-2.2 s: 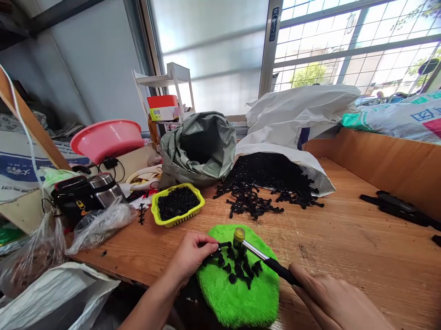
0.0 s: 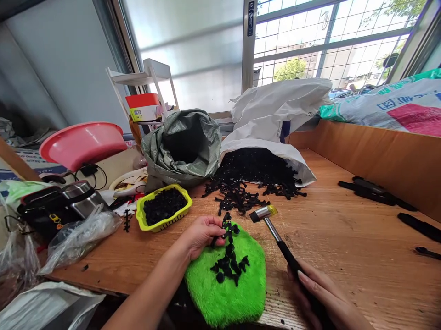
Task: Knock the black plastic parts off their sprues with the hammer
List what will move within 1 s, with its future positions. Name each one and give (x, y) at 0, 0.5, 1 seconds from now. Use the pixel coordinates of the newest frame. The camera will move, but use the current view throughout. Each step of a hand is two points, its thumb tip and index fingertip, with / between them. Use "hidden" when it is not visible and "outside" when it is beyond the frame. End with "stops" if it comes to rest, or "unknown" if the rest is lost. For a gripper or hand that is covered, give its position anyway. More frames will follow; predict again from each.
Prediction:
right hand: (296, 271)/(284, 272) (299, 274)/(283, 262) (300, 281)/(284, 267)

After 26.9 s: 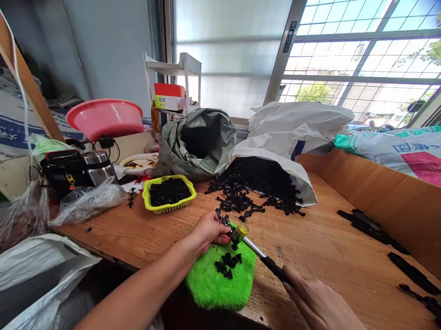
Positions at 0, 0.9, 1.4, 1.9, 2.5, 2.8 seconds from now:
small hammer with yellow face and black grip: (265, 258) hidden hidden (320, 256) stops
black plastic sprue with parts: (227, 226) (224, 225) (118, 270) hidden hidden hidden
left hand: (235, 230)/(224, 223) (224, 232)/(222, 215) (110, 284)/(130, 249) unknown

